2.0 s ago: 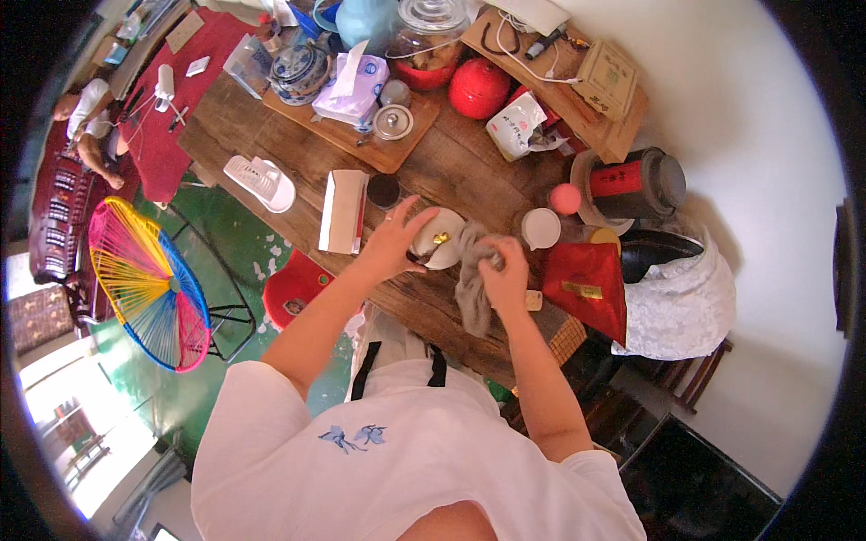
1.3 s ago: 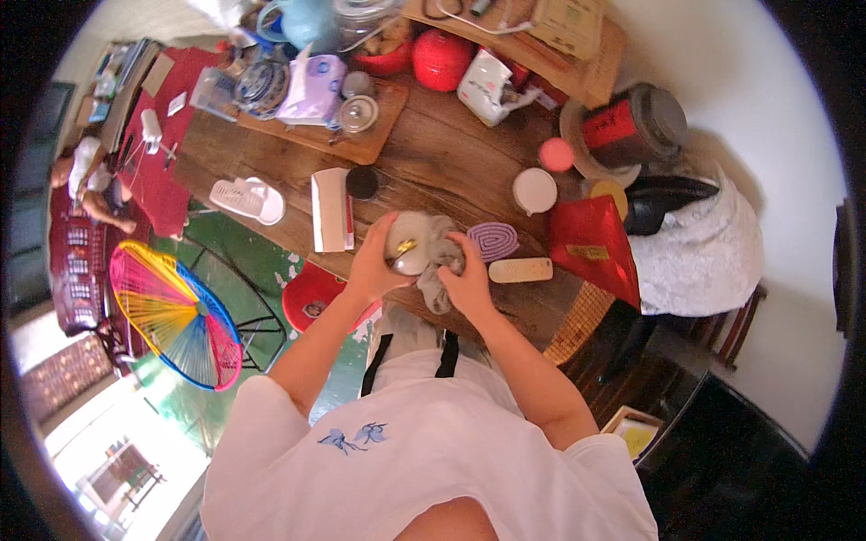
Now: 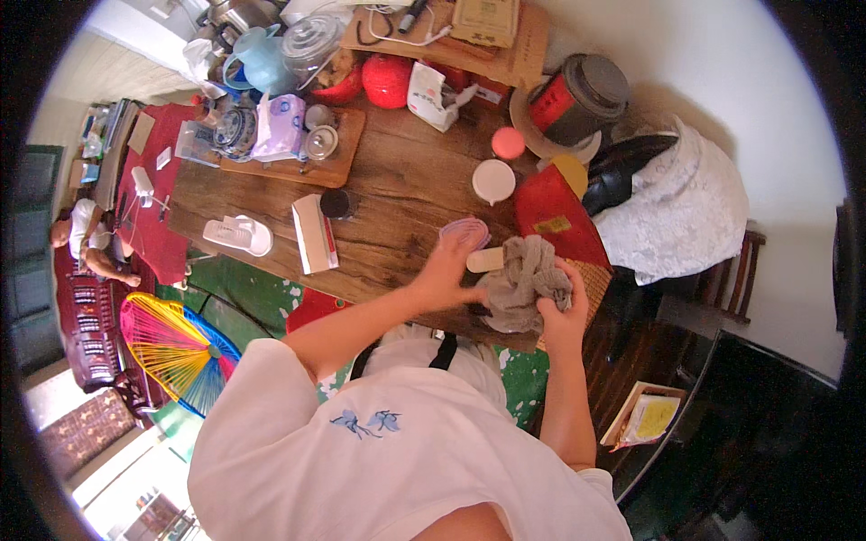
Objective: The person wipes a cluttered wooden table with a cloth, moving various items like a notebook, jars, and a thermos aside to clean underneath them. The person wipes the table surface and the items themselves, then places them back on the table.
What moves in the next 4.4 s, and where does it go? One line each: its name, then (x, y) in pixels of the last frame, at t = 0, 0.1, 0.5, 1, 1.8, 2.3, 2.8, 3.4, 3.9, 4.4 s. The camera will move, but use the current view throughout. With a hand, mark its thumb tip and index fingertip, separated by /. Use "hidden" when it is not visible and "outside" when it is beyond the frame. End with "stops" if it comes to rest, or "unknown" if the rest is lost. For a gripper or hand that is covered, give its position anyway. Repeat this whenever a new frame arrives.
gray cloth: (522, 283) (513, 257) (468, 211) (435, 159) (424, 187) (403, 217) (420, 229) (428, 221) (426, 259) (457, 248)
white pouch: (437, 96) (437, 96) (433, 108) (349, 203) (346, 194) (345, 185) (342, 176) (337, 166) (411, 168) (477, 125)
left hand: (485, 298)/(485, 228) (472, 223)/(438, 159) (448, 130)/(399, 100) (364, 227)/(336, 193) (352, 218)/(331, 173) (338, 213)/(341, 199) (344, 185)/(343, 169) (305, 161)/(327, 150) (393, 165)/(394, 160) (470, 139)/(461, 112)
right hand: (542, 297)/(551, 261) (529, 271)/(539, 234) (481, 218)/(495, 191) (420, 162)/(433, 141) (416, 195)/(430, 171) (402, 209)/(404, 189) (431, 249)/(420, 221) (439, 207)/(444, 183) (440, 226)/(434, 222) (470, 245)/(482, 243)

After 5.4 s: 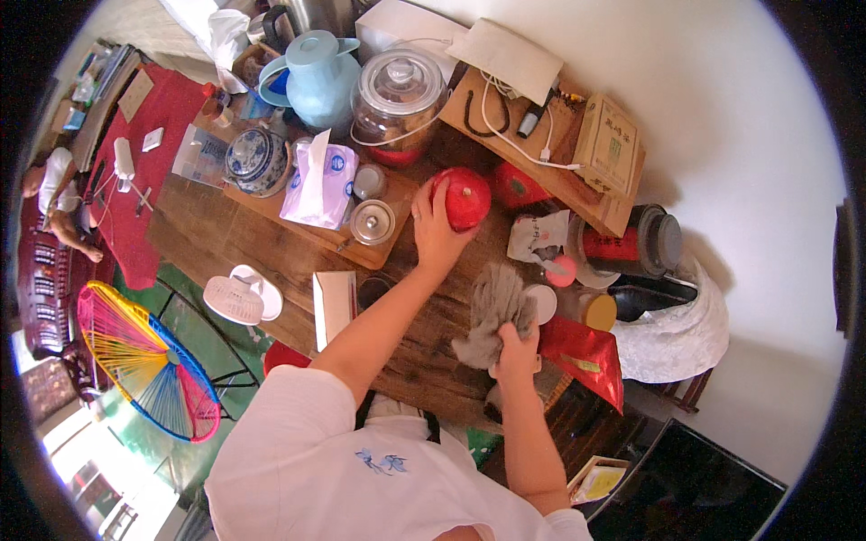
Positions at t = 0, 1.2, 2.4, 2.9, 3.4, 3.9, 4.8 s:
gray cloth: (492, 314) (449, 294) (437, 332) (426, 300) (447, 184) (443, 181) (452, 240)
round red jar: (460, 199) (450, 268) (447, 288) (462, 285) (456, 305) (454, 304) (445, 324)
left hand: (474, 225)/(446, 177) (442, 305)/(418, 260) (437, 350)/(436, 328) (442, 312)/(420, 291) (480, 221)/(477, 176) (461, 198)/(467, 172) (450, 271)/(480, 252)
right hand: (502, 323)/(521, 299) (459, 327)/(443, 316) (460, 316)/(476, 268) (460, 316)/(464, 266) (459, 334)/(454, 290) (459, 341)/(453, 295) (446, 360)/(444, 314)

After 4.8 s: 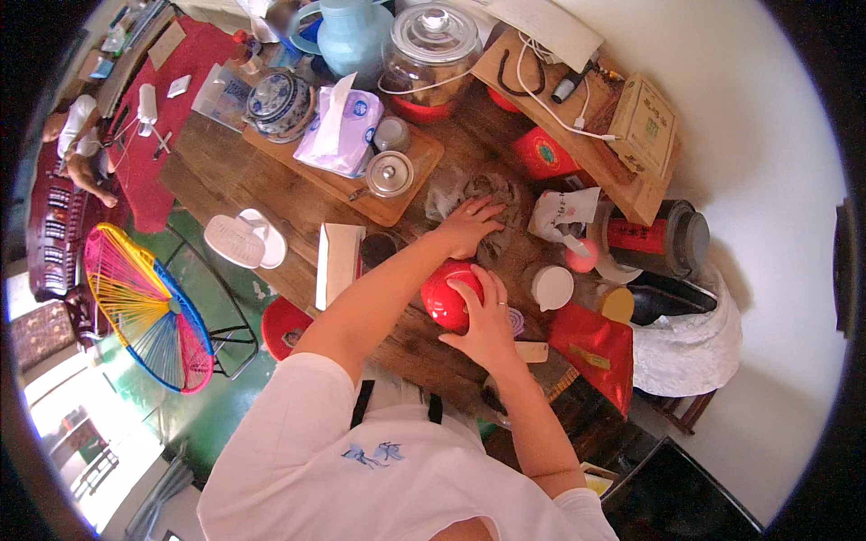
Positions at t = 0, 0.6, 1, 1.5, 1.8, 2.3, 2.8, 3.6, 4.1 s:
gray cloth: (472, 210) (430, 218) (435, 303) (439, 308) (441, 285) (411, 316) (410, 275) (414, 297) (408, 318)
cream jar with gold knob: (494, 396) (494, 396) (494, 396) (494, 396) (494, 396) (494, 396) (494, 396) (517, 395) (516, 389)
round red jar: (453, 293) (496, 272) (481, 230) (481, 136) (489, 125) stops
small black cup: (379, 250) (379, 250) (379, 250) (379, 250) (379, 250) (388, 275) (525, 194) (534, 189) (534, 189)
left hand: (466, 242)/(500, 226) (447, 257)/(455, 226) (441, 343)/(457, 315) (438, 342)/(461, 319) (446, 321)/(469, 296) (427, 350)/(446, 330) (415, 312)/(435, 285) (418, 346)/(441, 320) (407, 361)/(433, 338)
right hand: (449, 333)/(453, 282) (479, 289)/(516, 253) (469, 250)/(499, 206) (473, 154)/(512, 113) (480, 141)/(526, 108) (392, 296)/(391, 255) (529, 210)/(537, 179) (513, 403)/(552, 391) (494, 384)/(544, 382)

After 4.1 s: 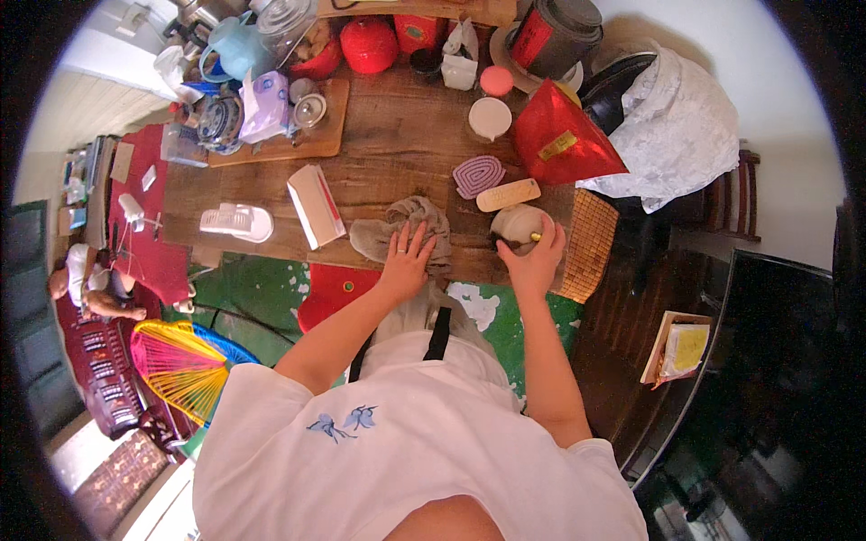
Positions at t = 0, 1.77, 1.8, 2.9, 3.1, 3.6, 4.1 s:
gray cloth: (402, 233) (390, 205) (390, 202) (414, 202) stops
cream jar with gold knob: (520, 230) (392, 125) (390, 120) (386, 84) stops
white-lidded jar: (490, 118) (490, 118) (490, 118) (465, 112) (449, 104) (437, 95) (435, 98)
yellow-lidded jar: (566, 95) (566, 95) (566, 95) (566, 95) (566, 95) (566, 95) (549, 106)
left hand: (423, 274)/(432, 239) (406, 234)/(418, 205) (406, 231)/(418, 201) (427, 173)/(432, 133) (440, 143)/(452, 102) (451, 125)/(466, 92) (490, 98)/(492, 92)
right hand: (503, 244)/(548, 216) (394, 156)/(409, 106) (392, 150)/(406, 100) (448, 139)/(465, 113) (451, 139)/(458, 110) (593, 229)/(592, 223) (559, 120)/(559, 114)

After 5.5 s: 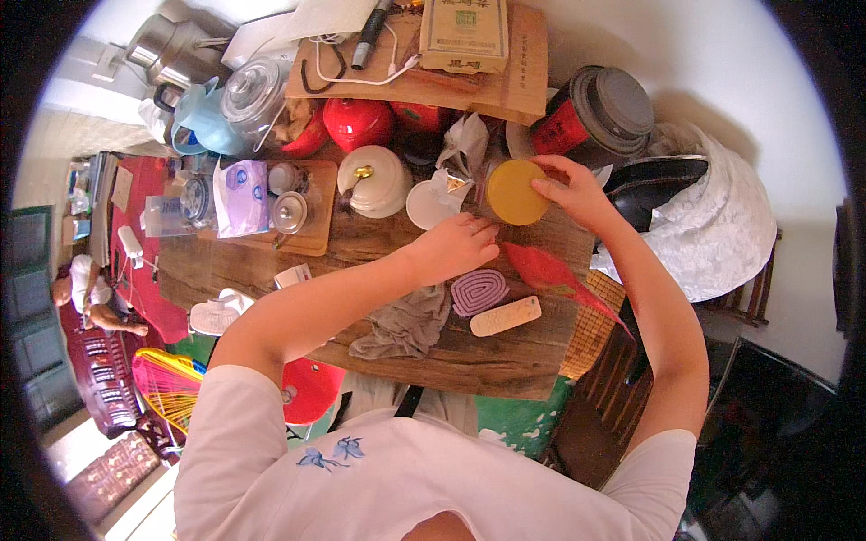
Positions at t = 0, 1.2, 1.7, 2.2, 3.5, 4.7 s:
gray cloth: (405, 322) (405, 322) (405, 322) (395, 304) (457, 333) (420, 323)
yellow-lidded jar: (517, 191) (501, 169) stops
red foil bag: (555, 276) (557, 281) (579, 220) stops
cream remote control: (506, 316) (506, 316) (506, 316) (499, 320) (378, 290) (364, 271)
purple spiral coaster: (479, 291) (479, 291) (479, 291) (479, 291) (430, 255) (423, 256)
notebook with red edge: (292, 277) (292, 277) (292, 277) (292, 277) (292, 277) (313, 300)
left hand: (474, 255)/(485, 245) (482, 249)/(503, 227) (432, 297)/(442, 265) (432, 330)/(431, 279) (467, 353)/(484, 336) (323, 316)/(295, 282)
right hand: (535, 182)/(532, 162) (585, 296)/(600, 263) (589, 235)/(589, 222) (520, 326)/(527, 284) (405, 301)/(418, 272) (411, 339)/(429, 324)

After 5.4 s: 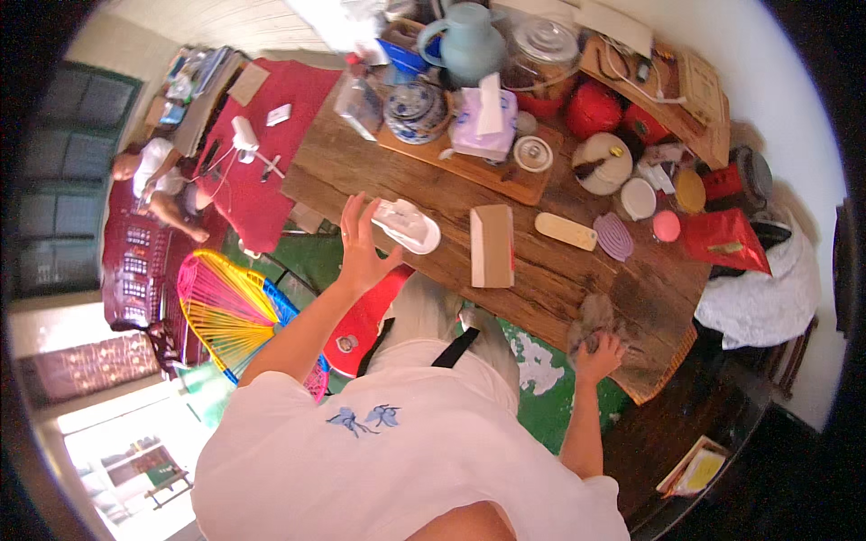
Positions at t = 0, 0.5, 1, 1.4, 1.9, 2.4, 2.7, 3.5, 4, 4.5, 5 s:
gray cloth: (598, 329) (445, 238) (399, 194) (403, 185) (397, 183) (404, 182) (405, 200) hidden hidden hidden hidden
small white desk fan: (406, 226) (412, 231) (324, 177) (313, 106) (337, 100) (337, 100) (337, 100) hidden hidden hidden hidden
clear plastic package: (359, 108) (359, 108) (359, 108) (359, 108) (359, 108) (339, 69) (467, 155) outside outside outside outside
left hand: (399, 246)/(382, 201) (406, 232)/(412, 198) (316, 190)/(321, 160) (314, 112)/(308, 94) (334, 99)/(317, 74) (341, 87)/(318, 60) (434, 153)/(451, 120) (511, 524)/(517, 522) (521, 540)/(530, 537) (524, 540)/(529, 534) (554, 483)/(560, 475)
right hand: (590, 342)/(604, 335) (472, 250)/(473, 227) (419, 202)/(429, 193) (400, 226)/(406, 201) (388, 222)/(390, 194) (385, 219)/(396, 195) (439, 221)/(495, 205) (499, 535)/(502, 538) outside/(509, 540) outside/(476, 532) (546, 493)/(547, 487)

